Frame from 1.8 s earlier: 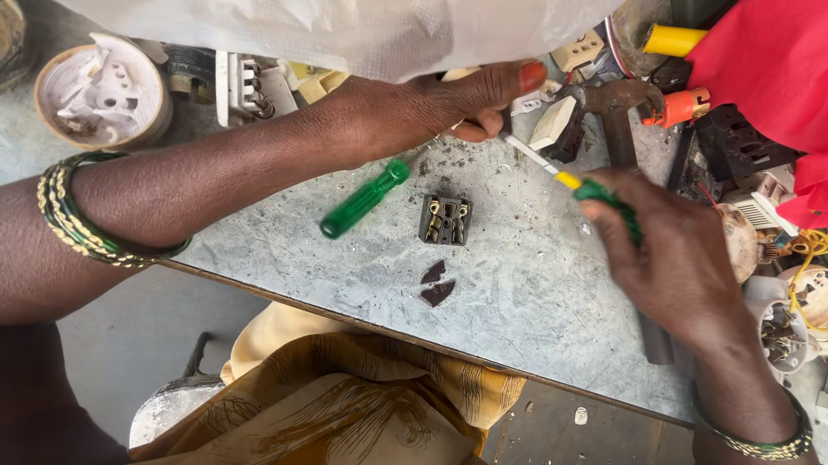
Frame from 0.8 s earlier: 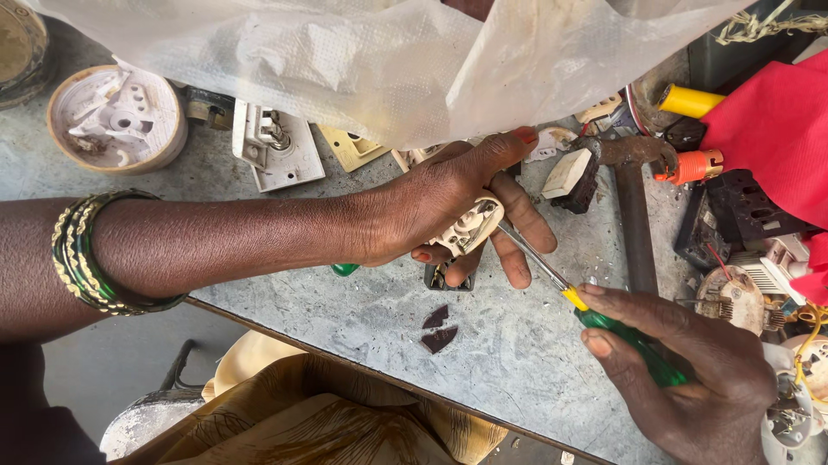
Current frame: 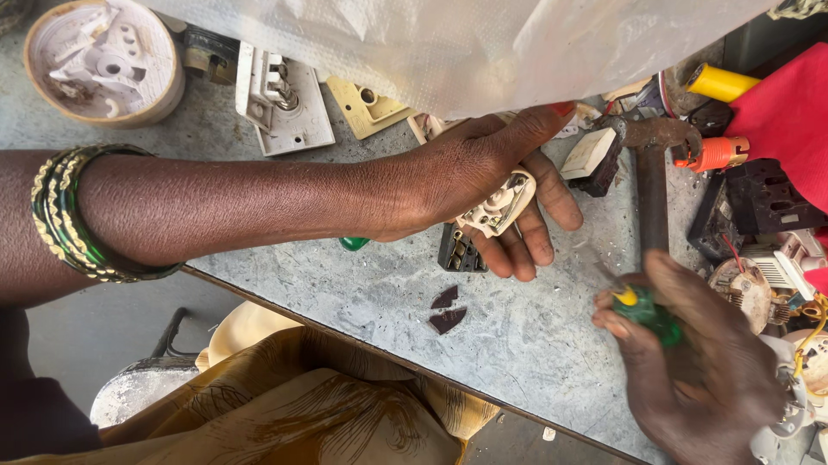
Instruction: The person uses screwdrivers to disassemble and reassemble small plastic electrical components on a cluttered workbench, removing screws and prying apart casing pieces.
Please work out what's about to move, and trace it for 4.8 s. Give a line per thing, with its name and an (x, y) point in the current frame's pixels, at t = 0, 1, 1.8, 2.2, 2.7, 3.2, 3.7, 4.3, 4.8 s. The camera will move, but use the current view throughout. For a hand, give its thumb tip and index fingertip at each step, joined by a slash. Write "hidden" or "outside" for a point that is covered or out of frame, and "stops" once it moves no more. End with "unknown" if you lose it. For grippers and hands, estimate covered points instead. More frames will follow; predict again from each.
green screwdriver with yellow collar: (634, 304) (603, 281) (554, 269) (618, 260) (589, 275) (588, 280) stops
left hand: (551, 103)/(553, 225) (554, 105)/(556, 227) (554, 88)/(556, 210) (547, 88)/(577, 215) (548, 90)/(586, 219) (552, 94)/(576, 219) (555, 103)/(567, 222) (551, 87)/(570, 219) (557, 94)/(565, 220)
right hand: (621, 311)/(654, 261) (585, 294)/(599, 238) (547, 285)/(552, 233) (599, 276)/(619, 228) (584, 296)/(595, 245) (582, 305)/(593, 249) (580, 308)/(591, 250) (585, 307)/(597, 248) (579, 304)/(589, 249)

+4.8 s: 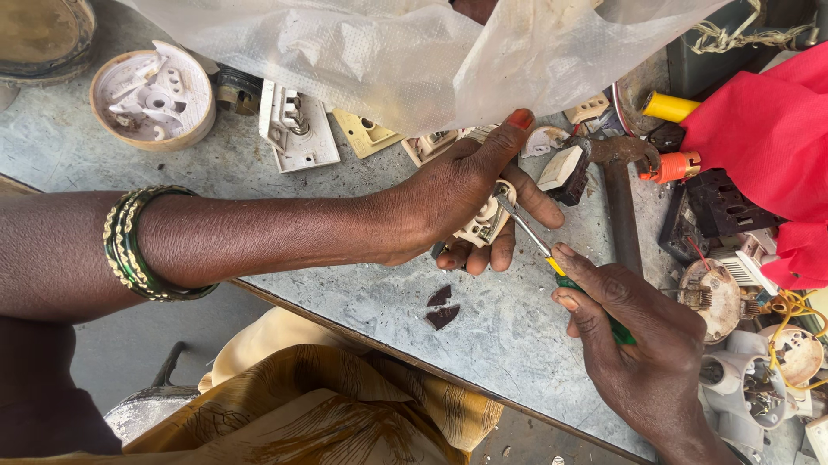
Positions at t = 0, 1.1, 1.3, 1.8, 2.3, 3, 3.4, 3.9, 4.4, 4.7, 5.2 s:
green screwdriver with yellow collar: (563, 275) (545, 245) (538, 262) (540, 247) (554, 268) (572, 278) (563, 274) (550, 282) (551, 268) (539, 267) (532, 270)
cream plastic switch housing: (488, 214) (496, 199) (494, 193) (501, 189) (507, 189) (484, 197) (483, 205) (486, 210) (489, 214) (484, 208) (503, 200)
left hand: (524, 114)/(542, 223) (520, 80)/(523, 225) (513, 81)/(517, 216) (511, 77)/(508, 205) (519, 122)/(497, 209) (547, 102)/(513, 220) (555, 104)/(532, 233) (555, 169)/(521, 245) (541, 114)/(533, 243) (537, 108)/(557, 228) (549, 107)/(533, 229)
right hand: (560, 298)/(564, 247) (546, 267)/(555, 230) (532, 282)/(538, 237) (536, 267)/(547, 228) (561, 286)/(555, 242) (570, 300)/(582, 251) (559, 297)/(568, 250) (550, 301)/(561, 259) (534, 280)/(565, 254) (531, 282)/(563, 258) (531, 286)/(547, 262)

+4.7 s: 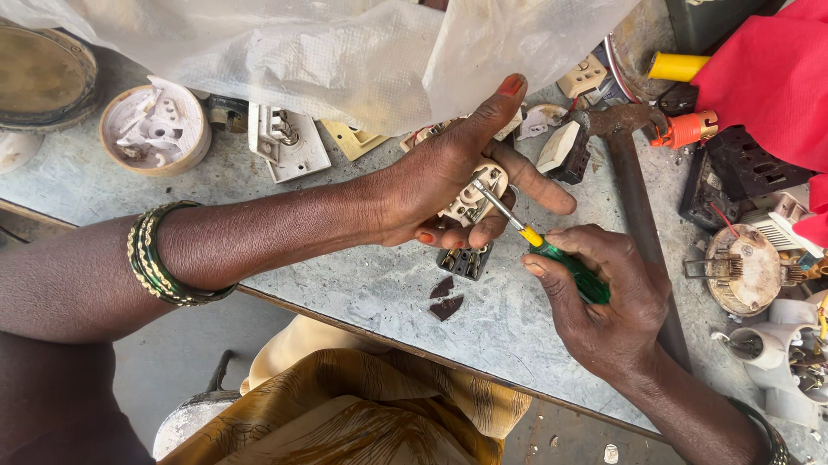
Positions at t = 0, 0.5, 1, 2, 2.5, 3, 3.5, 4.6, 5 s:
green screwdriver with yellow collar: (542, 247) (536, 251) (554, 252) (537, 257) (558, 228) (550, 246) (559, 246) (599, 213) (560, 288)
cream plastic switch housing: (474, 192) (490, 182) (466, 215) (478, 198) (483, 182) (492, 226) (484, 195) (484, 164) (473, 199)
thin metal contact strip: hidden hidden hidden (472, 200) (483, 177) (498, 225) (517, 228) hidden hidden
left hand: (511, 83)/(555, 205) (519, 79)/(530, 209) (535, 141)/(520, 241) (543, 116)/(551, 215) (527, 83)/(560, 197) (560, 139)/(580, 240) (556, 133)/(512, 215) (539, 198)/(533, 199) (519, 211)/(509, 199)
right hand: (536, 263)/(566, 236) (536, 268)/(551, 241) (546, 263)/(562, 244) (540, 275)/(545, 260) (540, 254)/(565, 226) (547, 259)/(568, 239) (538, 263)/(565, 237) (590, 237)/(595, 197) (584, 239)/(587, 211)

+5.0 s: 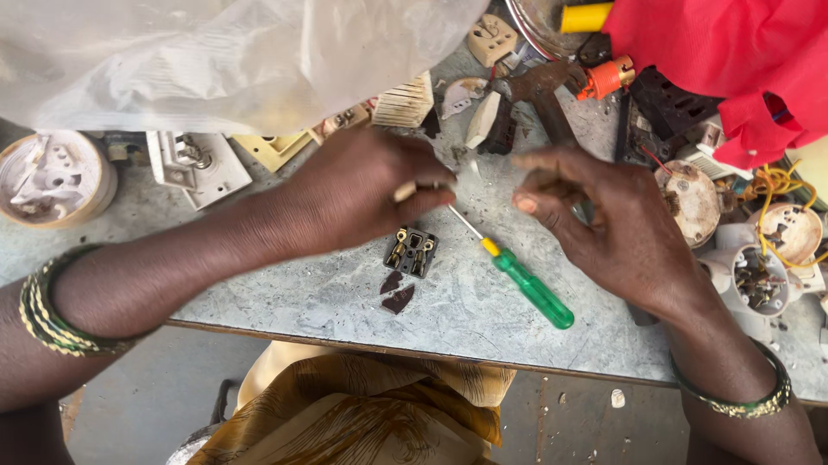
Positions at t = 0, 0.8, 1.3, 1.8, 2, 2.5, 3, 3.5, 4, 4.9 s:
green screwdriver with yellow collar: (503, 260) (503, 260) (503, 260) (503, 260) (503, 260) (582, 163) (419, 165) (507, 121) (489, 206) (450, 193)
cream plastic switch housing: (406, 191) (369, 202) (336, 197) (389, 183) (363, 115) (357, 134) (402, 171) (403, 142) (387, 145) (409, 153)
left hand: (451, 194)/(443, 185) (418, 215)/(433, 172) (391, 204)/(392, 189) (416, 119)/(428, 175) outside/(455, 103) (342, 5)/(446, 103) (403, 81)/(462, 109) (408, 61)/(445, 137) (403, 89)/(438, 126) (416, 102)/(436, 150)
right hand: (519, 210)/(517, 182) outside (808, 270)/(815, 256) (670, 250)/(664, 247) (564, 258)/(564, 228) (534, 188)/(545, 135) (393, 204)/(413, 137) (498, 163)/(493, 104) (498, 224)/(482, 177) (461, 220)/(447, 173)

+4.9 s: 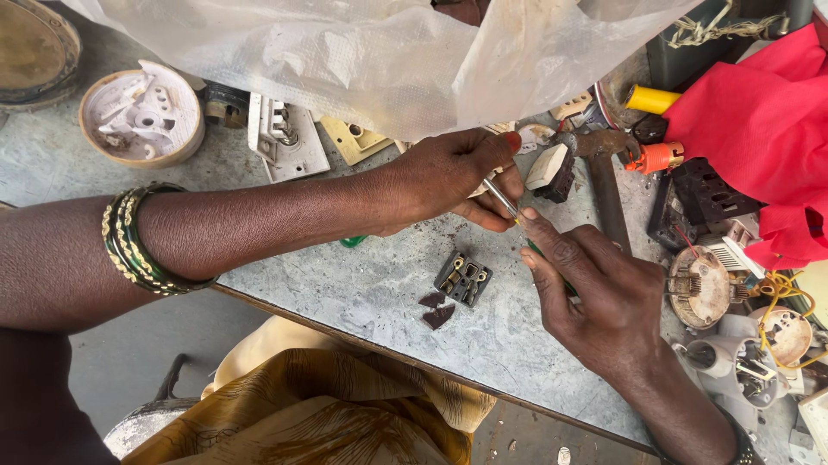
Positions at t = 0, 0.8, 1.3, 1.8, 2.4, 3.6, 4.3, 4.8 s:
green screwdriver with yellow collar: (527, 229) (534, 225) (745, 273) outside outside (523, 218) (534, 233) (532, 235)
cream plastic switch housing: (486, 180) (485, 163) (465, 167) (384, 152) (402, 159) hidden (459, 271) (470, 195)
small round cream plastic button: hidden hidden hidden (611, 366) (611, 366) (440, 294) (501, 325) (533, 195)
thin metal contact strip: hidden (483, 142) (669, 150) (772, 362) (761, 373) hidden hidden hidden
left hand: (514, 137)/(509, 183) (502, 123)/(546, 143) (498, 137)/(501, 166) (429, 112)/(421, 156) (455, 134)/(433, 167) (431, 287)/(415, 251) (460, 337)/(476, 312) (517, 153)/(515, 215)
right hand: (524, 255)/(528, 209) (519, 243)/(533, 195) (723, 293)/(761, 241) outside outside (521, 226)/(527, 206) (532, 246)/(530, 219) (532, 251)/(534, 218)

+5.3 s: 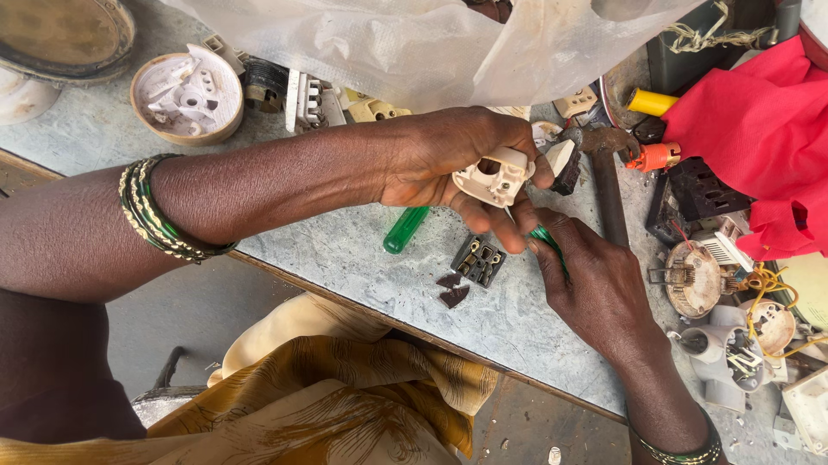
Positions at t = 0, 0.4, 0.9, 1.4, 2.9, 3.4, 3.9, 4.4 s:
green screwdriver with yellow collar: (536, 232) (537, 235) (537, 240) (532, 239) (547, 235) (765, 208) (625, 144) (566, 101)
cream plastic switch housing: (493, 177) (493, 154) (497, 161) (498, 170) (486, 200) (500, 194) hidden hidden
left hand: (522, 139)/(532, 186) (507, 92)/(529, 149) (516, 106)/(534, 157) (510, 106)/(537, 172) (522, 173)/(481, 174) (512, 195)/(505, 170) (515, 184)/(486, 162) (518, 172)/(492, 152)
right hand: (537, 247)/(538, 215) (532, 247)/(541, 224) (531, 250)/(542, 232) (531, 256)/(535, 227) (547, 253)/(550, 217) (715, 208)/(782, 169) (600, 131)/(613, 101) (562, 119)/(563, 74)

